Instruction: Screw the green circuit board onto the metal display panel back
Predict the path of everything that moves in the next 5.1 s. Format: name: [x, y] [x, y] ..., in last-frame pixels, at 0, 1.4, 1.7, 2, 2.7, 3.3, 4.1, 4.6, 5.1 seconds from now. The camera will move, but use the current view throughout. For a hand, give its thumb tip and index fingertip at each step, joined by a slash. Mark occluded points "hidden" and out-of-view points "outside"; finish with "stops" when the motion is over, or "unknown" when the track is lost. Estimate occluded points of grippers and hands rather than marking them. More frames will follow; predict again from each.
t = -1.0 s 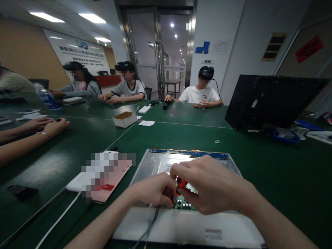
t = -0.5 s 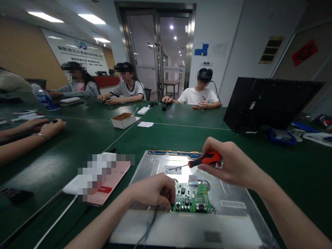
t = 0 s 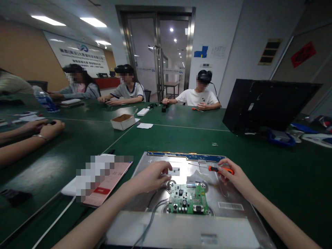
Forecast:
orange and black screwdriver: [216, 169] [224, 160] [221, 144] [223, 146] [213, 163] [210, 164] [209, 166] stops
left hand: [170, 178]/[171, 174] [205, 190]/[207, 188] [206, 189]/[206, 187] [205, 189]/[205, 188] [202, 188]/[205, 189] [201, 187]/[204, 187] stops
right hand: [216, 166]/[218, 166] [225, 158]/[227, 157] [218, 140]/[225, 141] [213, 142]/[223, 144] [210, 168]/[210, 162] [206, 170]/[207, 164] stops

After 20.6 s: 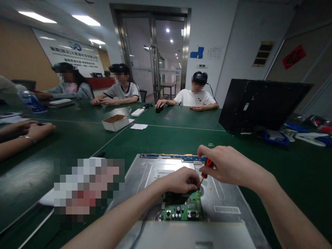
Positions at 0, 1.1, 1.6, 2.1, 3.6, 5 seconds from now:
right hand: [205, 168]/[201, 159] [208, 173]/[201, 165] [204, 165]/[204, 162] [200, 165]/[207, 169] [205, 173]/[201, 166] [203, 166]/[204, 164]

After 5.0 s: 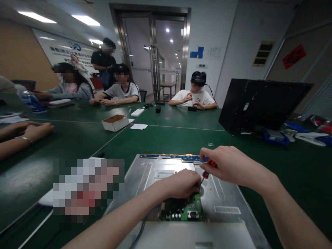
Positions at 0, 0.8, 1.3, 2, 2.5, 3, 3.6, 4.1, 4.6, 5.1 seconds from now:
right hand: [203, 166]/[204, 164] [203, 173]/[202, 164] [205, 174]/[201, 165] [202, 171]/[203, 164] [202, 170]/[203, 164] [205, 168]/[204, 164] [207, 171]/[204, 164] stops

